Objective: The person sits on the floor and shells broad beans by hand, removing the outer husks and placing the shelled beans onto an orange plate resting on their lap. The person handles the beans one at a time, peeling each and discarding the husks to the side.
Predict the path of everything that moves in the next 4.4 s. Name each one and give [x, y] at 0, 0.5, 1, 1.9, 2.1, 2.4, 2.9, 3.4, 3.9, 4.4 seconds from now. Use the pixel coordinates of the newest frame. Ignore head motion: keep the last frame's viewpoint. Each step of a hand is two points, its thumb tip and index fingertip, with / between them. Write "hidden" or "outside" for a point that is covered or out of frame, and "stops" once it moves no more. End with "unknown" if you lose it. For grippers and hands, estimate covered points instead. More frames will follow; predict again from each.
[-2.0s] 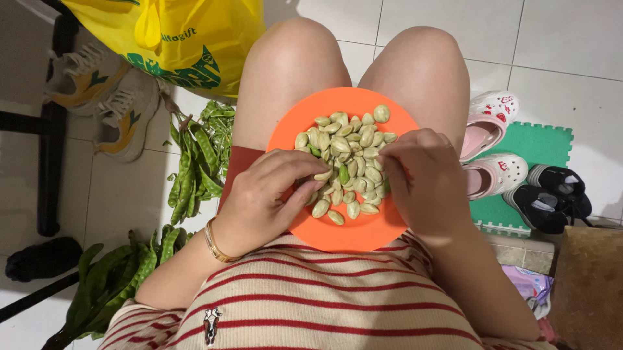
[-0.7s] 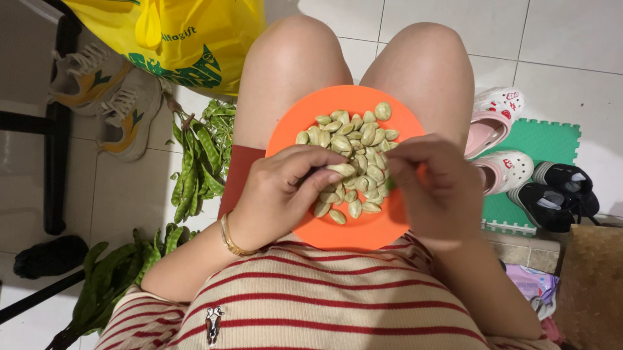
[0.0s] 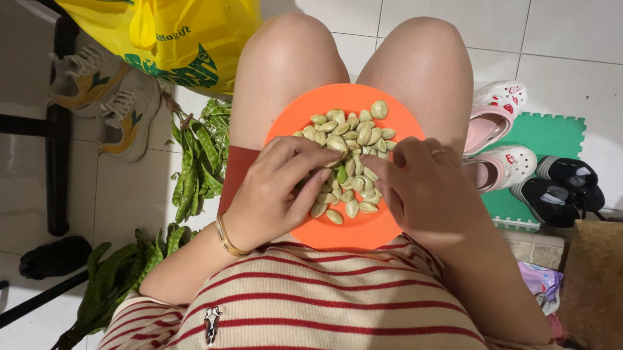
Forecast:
pale green broad bean: hidden hidden hidden hidden hidden hidden hidden [358, 153] [320, 153] [316, 155]
left hand: [324, 173]/[334, 155] [332, 175]/[337, 158] [314, 178]/[339, 160] [285, 168]/[304, 147] [287, 168]/[302, 147] [294, 165]/[302, 149] [307, 169]/[317, 152] [340, 180]/[336, 151] [319, 164]/[323, 132] [312, 176]/[329, 143]
right hand: [383, 181]/[366, 160] [385, 172]/[384, 169] [377, 175]/[372, 157] [339, 176]/[345, 162] [339, 199]/[346, 187] [365, 175]/[367, 143] [374, 157]/[376, 140] [370, 158]/[372, 144] [372, 161]/[363, 135] [371, 168]/[343, 158]

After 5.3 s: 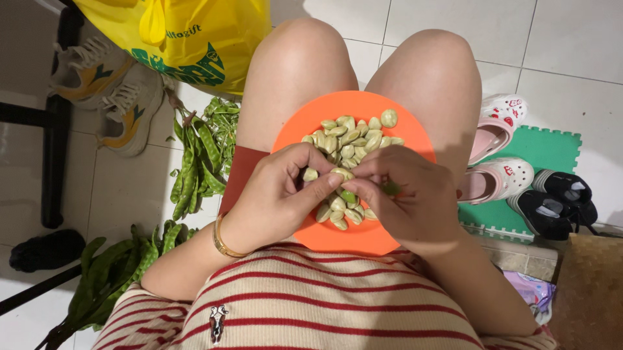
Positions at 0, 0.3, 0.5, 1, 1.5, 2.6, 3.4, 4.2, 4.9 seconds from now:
pale green broad bean: [311, 175] [311, 178] [310, 176] [313, 172] [303, 171] hidden [276, 178] [275, 178] [277, 174]
green broad bean: [342, 175] [344, 181] [345, 179] [345, 171] [335, 167] hidden [299, 170] [307, 165] [303, 166]
left hand: [337, 179]/[330, 179] [339, 183]/[332, 185] [337, 179]/[340, 179] [342, 183]/[339, 175] [329, 175]/[327, 171] [302, 184]/[304, 171] [302, 181]/[290, 173] [300, 175]/[301, 155] [307, 176]/[301, 168]
right hand: [353, 184]/[361, 173] [363, 186]/[360, 183] [367, 180]/[361, 178] [359, 180]/[357, 179] [384, 167]/[385, 162] [198, 115]/[176, 109] [314, 170]/[316, 163] [327, 157]/[324, 155] [324, 165]/[321, 166]

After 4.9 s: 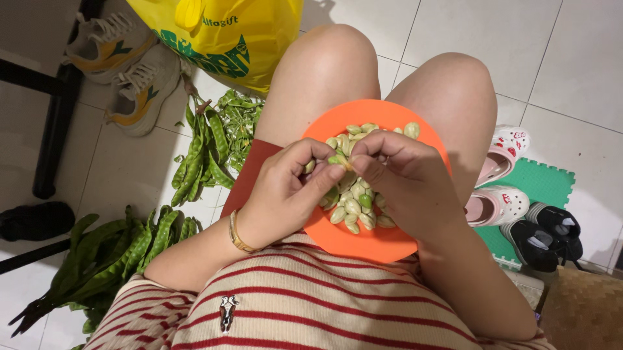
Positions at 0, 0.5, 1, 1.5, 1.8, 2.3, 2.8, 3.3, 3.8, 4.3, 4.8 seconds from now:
pale green broad bean: [310, 166] [305, 166] [306, 162] [303, 161] [304, 163] hidden hidden hidden hidden [300, 165] [328, 174]
yellowish bean skin: hidden [355, 153] [349, 157] [360, 151] [375, 140] [368, 147] [319, 137] [271, 126] hidden hidden hidden
left hand: [339, 171]/[333, 163] [341, 173]/[336, 159] [339, 166]/[343, 150] [340, 172]/[343, 153] [339, 173]/[341, 156] [347, 181]/[346, 151] [335, 169]/[338, 145] [270, 130]/[266, 123] [226, 120]/[217, 88] [304, 182]/[311, 113] [328, 190]/[328, 122]
right hand: [358, 162]/[354, 163] [375, 142]/[370, 142] [363, 158]/[371, 137] [377, 156]/[388, 133] [372, 157]/[367, 127] [366, 158]/[376, 144] [353, 157]/[344, 160] [341, 165]/[331, 159] [338, 166]/[329, 160] [333, 180]/[324, 161] [342, 180]/[335, 163]

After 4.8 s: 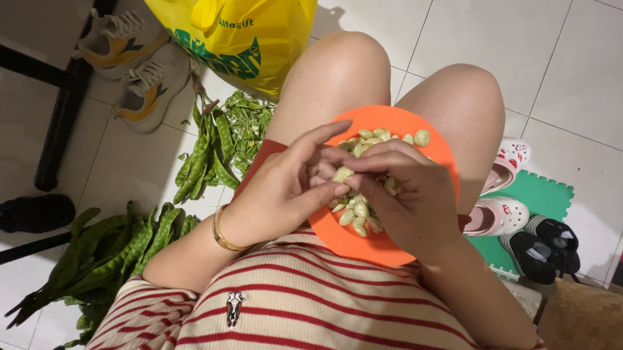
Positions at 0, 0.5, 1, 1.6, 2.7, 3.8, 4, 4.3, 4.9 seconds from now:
left hand: [341, 191]/[344, 124] [342, 180]/[348, 158] [340, 175]/[351, 156] [344, 179]/[349, 166] [345, 178]/[348, 169] [344, 179]/[347, 173] [344, 179]/[347, 173] [343, 178]/[347, 174] [343, 177]/[350, 169]
right hand: [355, 181]/[350, 165] [382, 166]/[364, 154] [379, 170]/[375, 151] [368, 173]/[364, 167] [369, 178]/[362, 172] [368, 182]/[359, 178] [369, 181]/[360, 178] [369, 181]/[361, 180] [368, 172]/[373, 168]

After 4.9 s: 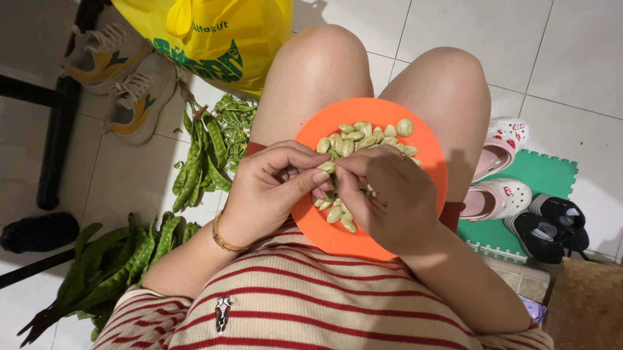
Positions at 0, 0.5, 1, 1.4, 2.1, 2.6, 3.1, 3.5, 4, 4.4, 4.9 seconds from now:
pale green broad bean: [327, 168] [330, 167] [314, 155] [231, 128] [244, 135] [288, 156] [303, 160] [308, 169] [311, 176] [312, 166] [321, 159]
left hand: [320, 174]/[327, 165] [323, 175]/[335, 156] [302, 158]/[315, 148] [216, 130]/[229, 120] [233, 136]/[237, 125] [274, 157]/[277, 148] [287, 160]/[293, 150] [296, 167]/[292, 157] [295, 173]/[289, 169] [299, 164]/[295, 156] [306, 162]/[307, 160]
right hand: [341, 168]/[343, 163] [352, 167]/[352, 163] [362, 155]/[358, 154] [294, 114]/[304, 133] [252, 126]/[255, 128] [302, 149]/[309, 151] [314, 152]/[318, 158] [321, 158]/[323, 166] [328, 165]/[329, 176] [324, 159]/[321, 163] [326, 155]/[333, 155]

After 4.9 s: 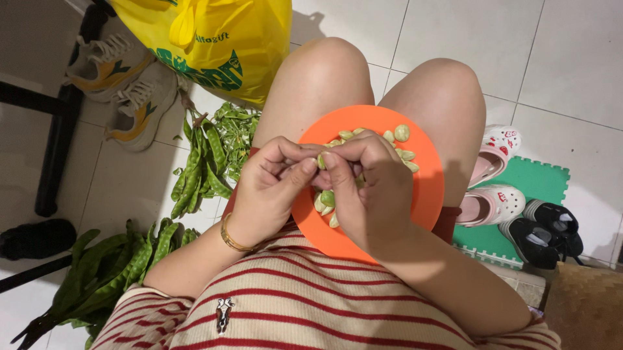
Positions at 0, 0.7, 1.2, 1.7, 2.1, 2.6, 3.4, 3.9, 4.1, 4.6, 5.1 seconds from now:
pale green broad bean: [322, 161] [317, 159] [317, 160] [320, 160] [314, 163] [319, 164] [322, 167] [324, 169] [324, 168] [290, 147] [193, 117]
yellowish bean skin strip: hidden hidden hidden hidden hidden hidden hidden [331, 158] [346, 146] [328, 166] hidden
left hand: [308, 164]/[309, 163] [312, 170]/[304, 159] [314, 172]/[307, 160] [308, 170]/[315, 156] [301, 162]/[318, 160] [307, 165]/[323, 161] [313, 166]/[313, 157] [317, 175]/[323, 153] [315, 177]/[320, 151] [284, 152]/[284, 133] [188, 122]/[182, 110]
right hand: [327, 157]/[335, 156] [330, 162]/[330, 154] [332, 164]/[331, 154] [339, 160]/[340, 156] [344, 158]/[342, 155] [332, 166]/[328, 157] [335, 165]/[335, 165] [343, 155]/[340, 156] [361, 145]/[359, 144] [337, 160]/[342, 151] [216, 130]/[230, 117]

